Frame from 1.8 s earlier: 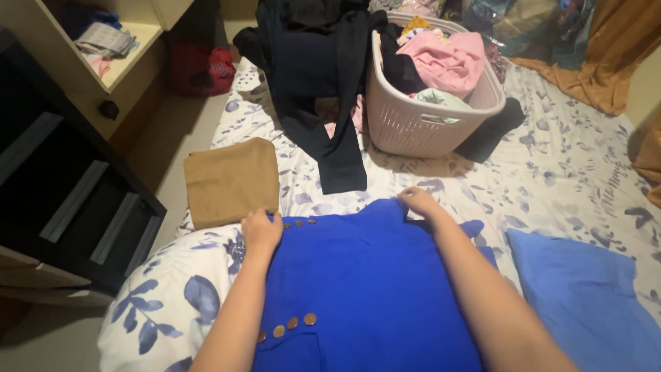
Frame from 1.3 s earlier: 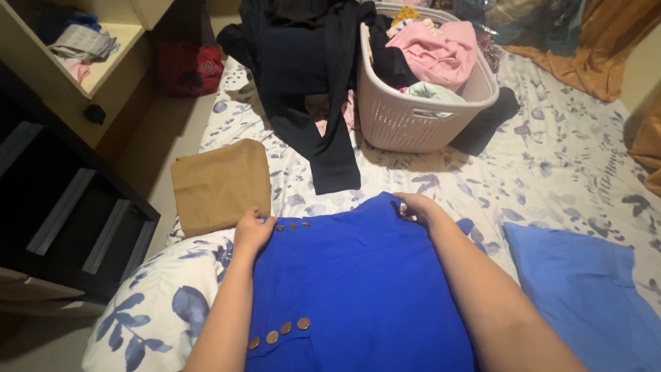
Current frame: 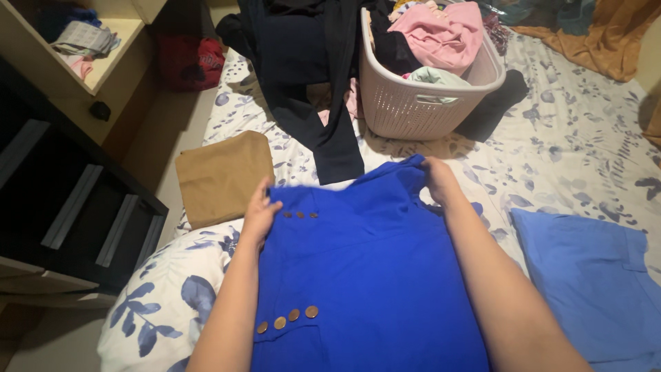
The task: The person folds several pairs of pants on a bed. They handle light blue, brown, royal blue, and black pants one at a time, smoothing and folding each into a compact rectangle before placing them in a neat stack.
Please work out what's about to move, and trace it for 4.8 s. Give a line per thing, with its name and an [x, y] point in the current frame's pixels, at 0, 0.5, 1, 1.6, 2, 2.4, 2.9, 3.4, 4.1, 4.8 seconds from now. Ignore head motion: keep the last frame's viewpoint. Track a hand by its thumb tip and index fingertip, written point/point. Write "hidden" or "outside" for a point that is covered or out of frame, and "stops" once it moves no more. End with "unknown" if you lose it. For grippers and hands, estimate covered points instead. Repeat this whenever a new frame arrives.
royal blue shorts with gold buttons: [367, 274] [368, 271] [370, 223] [375, 214] [396, 302] [411, 305] [396, 313] [404, 314] [396, 312] [408, 316]
left hand: [281, 201]/[269, 176] [273, 203]/[270, 169] [243, 131]/[230, 101] [225, 83]/[211, 40] [254, 285]/[266, 261] [250, 329]/[267, 289] [273, 247]/[260, 229] [287, 236]/[288, 236] [271, 234]/[269, 238] [319, 308]/[319, 273]
right hand: [427, 158]/[420, 156] [423, 156]/[413, 158] [476, 49]/[468, 52] [529, 36]/[520, 20] [588, 294]/[569, 250] outside/[611, 366] [537, 259]/[530, 243] [503, 215]/[503, 211] [486, 228]/[485, 212] [535, 319]/[523, 276]

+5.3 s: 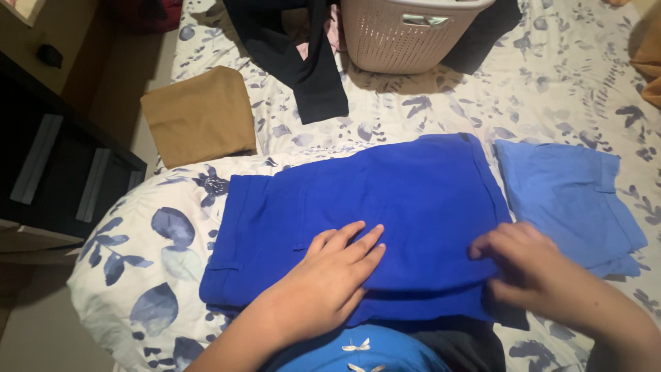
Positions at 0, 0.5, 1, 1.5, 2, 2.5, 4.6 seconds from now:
royal blue shorts with gold buttons: [367, 222] [371, 236] [369, 248] [365, 244] [380, 255] [382, 260] [352, 245]
left hand: [364, 291]/[382, 250] [359, 308]/[366, 280] [314, 200]/[289, 180] [252, 196]/[236, 199] [303, 216]/[298, 165] [331, 245]/[341, 206] [399, 306]/[439, 294]
right hand: [496, 290]/[477, 258] [505, 307]/[481, 269] [433, 193]/[436, 164] [437, 191]/[439, 165] [396, 202]/[386, 145] [344, 228]/[334, 196] [598, 371]/[570, 353]

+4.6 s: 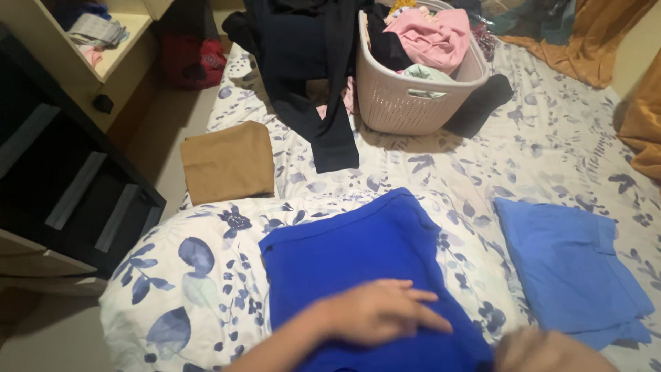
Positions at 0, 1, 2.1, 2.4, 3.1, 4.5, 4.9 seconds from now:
left hand: [408, 334]/[443, 324] [324, 253]/[352, 249] [366, 256]/[370, 230] [378, 275]/[361, 220] [367, 265]/[358, 251] [376, 194]/[371, 196] [353, 196]/[357, 184]
right hand: outside [414, 212]/[417, 196] [403, 219]/[402, 199] [403, 219]/[401, 199] [405, 220]/[402, 202] [420, 291]/[413, 294] [409, 221]/[406, 206]

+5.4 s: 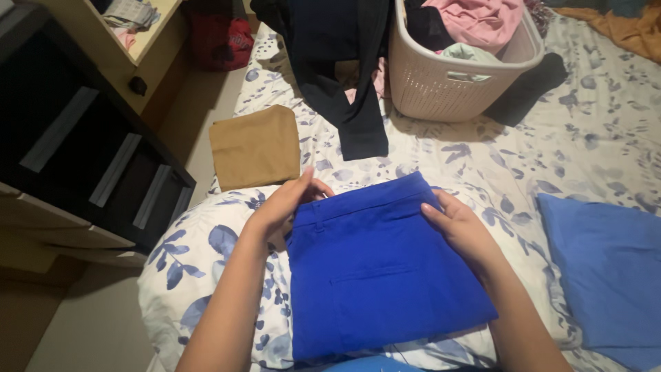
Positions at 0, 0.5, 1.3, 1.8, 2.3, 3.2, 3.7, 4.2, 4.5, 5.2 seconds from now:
royal blue shorts with gold buttons: [384, 271] [382, 277] [386, 279] [381, 280] [369, 271] [388, 278] [388, 276] [388, 276] [388, 276] [384, 271]
left hand: [315, 172]/[332, 199] [313, 215]/[310, 215] [413, 245]/[412, 214] [409, 200]/[402, 188] [464, 276]/[429, 234] [387, 270]/[377, 247] [384, 260]/[381, 257] [356, 237]/[360, 244] [443, 316]/[424, 261] [467, 332]/[471, 281]
right hand: [424, 208]/[413, 197] [417, 213]/[414, 201] [460, 261]/[456, 229] [452, 289]/[445, 241] [476, 288]/[464, 249] [419, 248]/[412, 225] [419, 249]/[411, 225] [418, 249]/[411, 225] [432, 240]/[429, 207] [473, 222]/[466, 208]

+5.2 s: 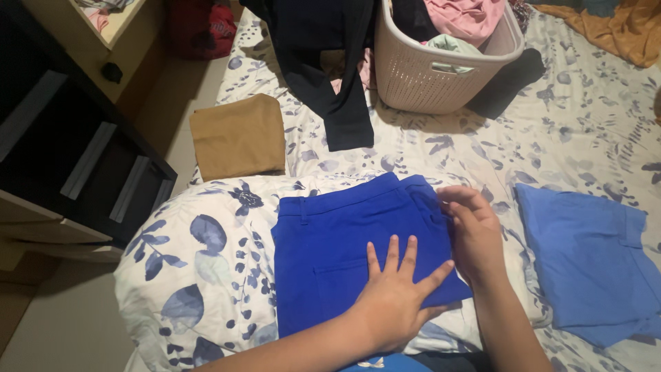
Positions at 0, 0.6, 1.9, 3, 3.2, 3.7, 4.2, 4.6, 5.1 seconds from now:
royal blue shorts with gold buttons: [367, 253] [417, 165] [405, 252] [389, 253] [394, 267] [397, 257] [407, 259] [404, 260] [407, 254]
left hand: [445, 311]/[449, 262] [351, 76]/[424, 99] [451, 296]/[440, 241] [466, 361]/[458, 248] [423, 258]/[444, 231] [429, 175]/[430, 161] [431, 193]/[434, 190] [437, 191]/[442, 192] [437, 217]/[458, 225]
right hand: [451, 206]/[445, 193] [457, 196]/[474, 159] [473, 272]/[473, 232] [464, 306]/[469, 296] [470, 294]/[475, 295] [466, 273]/[481, 289] [467, 284]/[470, 280] [462, 311]/[469, 305] [469, 295]/[454, 285]

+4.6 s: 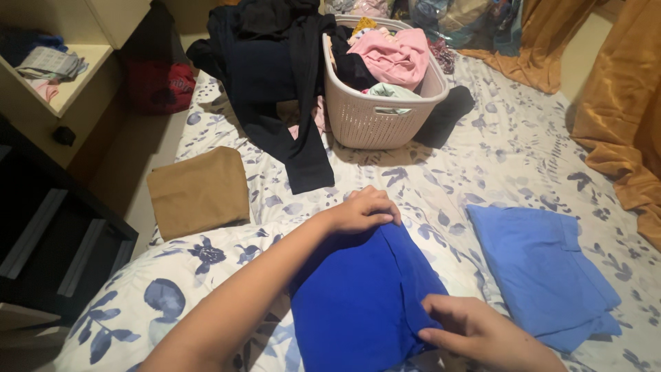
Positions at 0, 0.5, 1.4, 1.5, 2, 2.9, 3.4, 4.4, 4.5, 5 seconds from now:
royal blue shorts with gold buttons: [362, 298] [363, 291] [358, 284] [358, 282] [363, 282] [352, 288] [356, 293] [361, 274] [360, 275] [403, 259]
left hand: [389, 224]/[395, 224] [389, 250]/[408, 255] [355, 201]/[352, 190] [351, 193]/[347, 185] [365, 189]/[360, 184] [395, 255]/[404, 235] [304, 286]/[276, 256] [312, 283]/[329, 285] [312, 281]/[329, 284] [340, 260]/[357, 268]
right hand: [424, 339]/[430, 332] [430, 321]/[418, 313] [435, 321]/[430, 325] [434, 320]/[434, 325] [440, 321]/[440, 326] [360, 272]/[366, 229] [374, 272]/[378, 233] [394, 257]/[413, 235] [394, 254]/[406, 246] [459, 248]/[440, 225]

